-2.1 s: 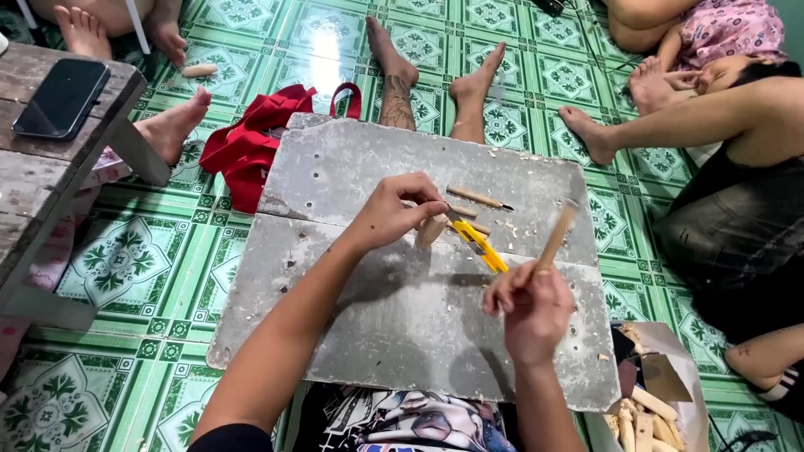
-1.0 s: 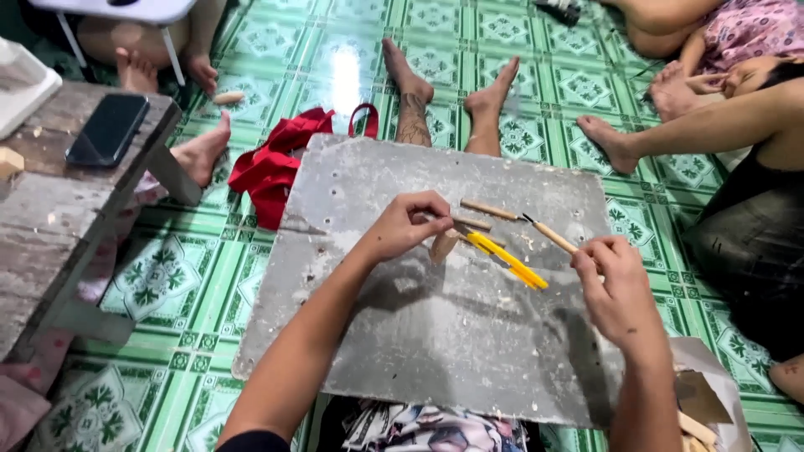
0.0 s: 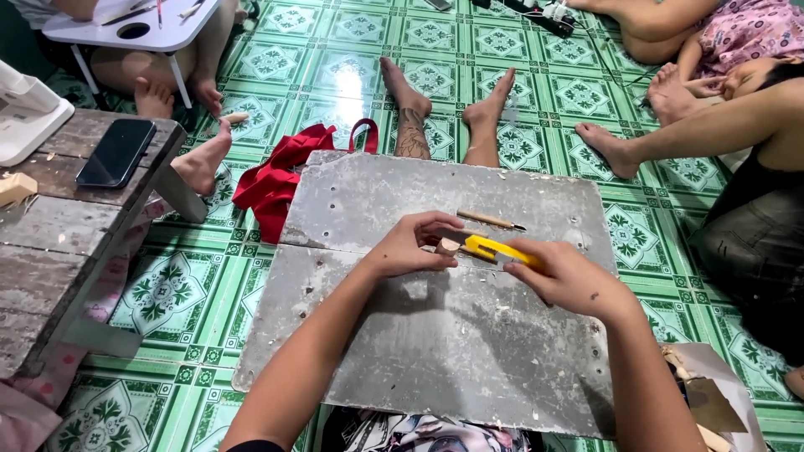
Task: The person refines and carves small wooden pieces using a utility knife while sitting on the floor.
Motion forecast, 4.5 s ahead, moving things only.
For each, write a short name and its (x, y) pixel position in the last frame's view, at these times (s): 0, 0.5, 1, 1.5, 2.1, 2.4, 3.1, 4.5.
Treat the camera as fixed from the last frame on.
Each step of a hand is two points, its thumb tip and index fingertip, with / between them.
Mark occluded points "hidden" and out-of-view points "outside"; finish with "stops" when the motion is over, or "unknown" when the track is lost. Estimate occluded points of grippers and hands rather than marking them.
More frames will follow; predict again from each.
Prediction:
yellow utility knife: (492, 249) (480, 248) (478, 247) (478, 242) (488, 233) (483, 244) (482, 245) (486, 238)
small cylindrical wooden piece: (445, 252) (448, 248) (445, 247) (448, 230) (447, 224) (449, 235) (452, 236) (449, 230)
left hand: (456, 267)/(462, 228) (457, 249)/(464, 226) (470, 256)/(471, 231) (477, 250)/(463, 225) (479, 230)/(458, 220) (481, 251)/(467, 226) (486, 252)/(472, 226) (485, 239)/(452, 232)
right hand: (516, 269)/(494, 253) (486, 262)/(481, 235) (488, 265)/(477, 235) (483, 259)/(476, 224) (489, 251)/(486, 215) (486, 261)/(480, 226) (485, 263)/(477, 229) (490, 256)/(484, 222)

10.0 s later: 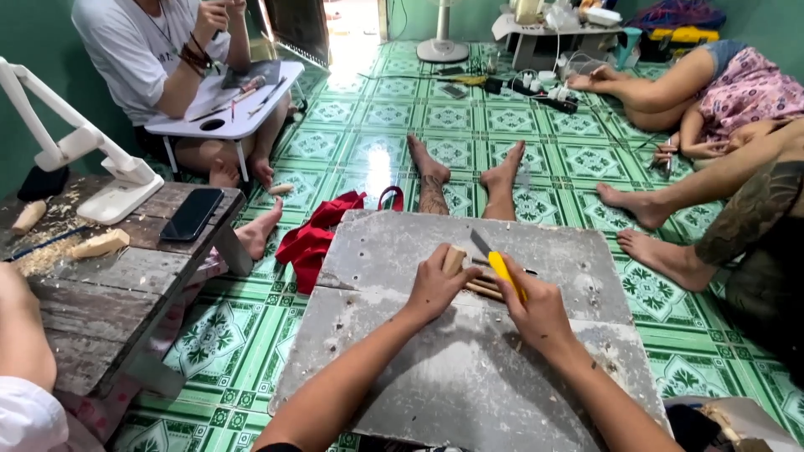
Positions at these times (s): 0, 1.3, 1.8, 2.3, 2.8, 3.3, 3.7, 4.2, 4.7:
yellow utility knife: (500, 267) (491, 273) (494, 271) (498, 272) (487, 281) stops
small cylindrical wooden piece: (452, 261) (423, 246) (431, 251) (446, 259) (459, 268) stops
left hand: (481, 270)/(462, 261) (448, 243)/(436, 244) (456, 252)/(443, 247) (465, 267)/(458, 252) (484, 286)/(475, 265) (487, 289)/(475, 266) (486, 286)/(471, 270) (487, 284)/(470, 266) (490, 290)/(471, 268)
right hand: (501, 282)/(500, 253) (501, 284)/(489, 276) (503, 280)/(492, 266) (500, 283)/(490, 258) (491, 295)/(482, 268) stops

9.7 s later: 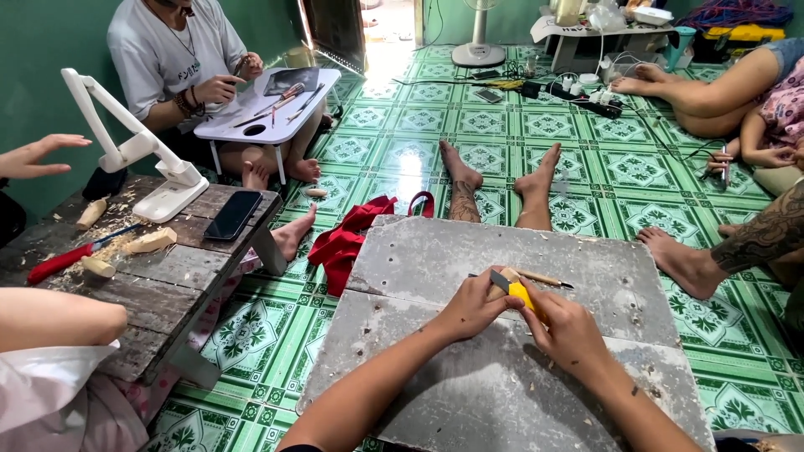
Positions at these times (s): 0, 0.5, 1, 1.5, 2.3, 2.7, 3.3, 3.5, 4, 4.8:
yellow utility knife: (519, 294) (532, 282) (522, 297) (523, 294) (524, 292) (523, 295) (524, 293) (525, 291) (523, 290) (518, 289)
small cylindrical wooden piece: (501, 284) (484, 271) stops
left hand: (522, 301)/(512, 279) (517, 287)/(496, 268) (514, 292)/(507, 266) (512, 292)/(505, 277) (516, 291)/(501, 281) (516, 294)/(503, 275) (517, 289)/(504, 273) (517, 284)/(503, 273) (509, 282)/(501, 272) (523, 294)/(502, 279)
right hand: (524, 311)/(520, 278) (532, 297)/(536, 265) (523, 310)/(518, 279) (525, 309)/(522, 282) (525, 307)/(524, 281) (524, 311)/(522, 283) (526, 308)/(524, 281) (527, 306)/(526, 279) (525, 305)/(526, 280) (523, 304)/(519, 280)

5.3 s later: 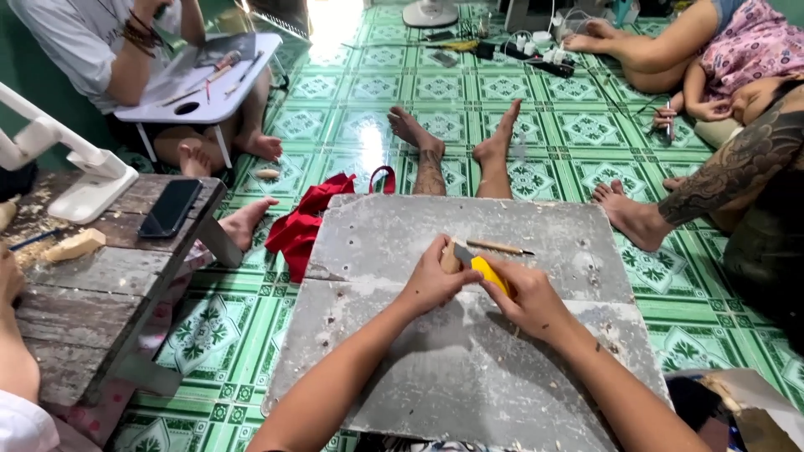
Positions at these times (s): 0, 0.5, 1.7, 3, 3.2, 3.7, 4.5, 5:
yellow utility knife: (485, 271) (484, 274) (485, 270) (487, 261) (486, 259) (487, 264) (487, 262) (508, 253)
small cylindrical wooden piece: (451, 257) (459, 265) (456, 261) (449, 255) (456, 259) (460, 264) (468, 270) (469, 279)
left hand: (484, 272)/(458, 256) (482, 281)/(467, 265) (478, 273)/(470, 276) (476, 266)/(460, 248) (468, 266)/(464, 248) (477, 271)/(460, 272) (485, 281)/(480, 251) (483, 295)/(481, 255)
right hand: (488, 285)/(482, 259) (490, 291)/(482, 263) (486, 286)/(477, 255) (491, 279)/(487, 244) (491, 278)/(486, 243) (488, 279)/(480, 244) (497, 271)/(479, 250) (521, 281)/(498, 234)

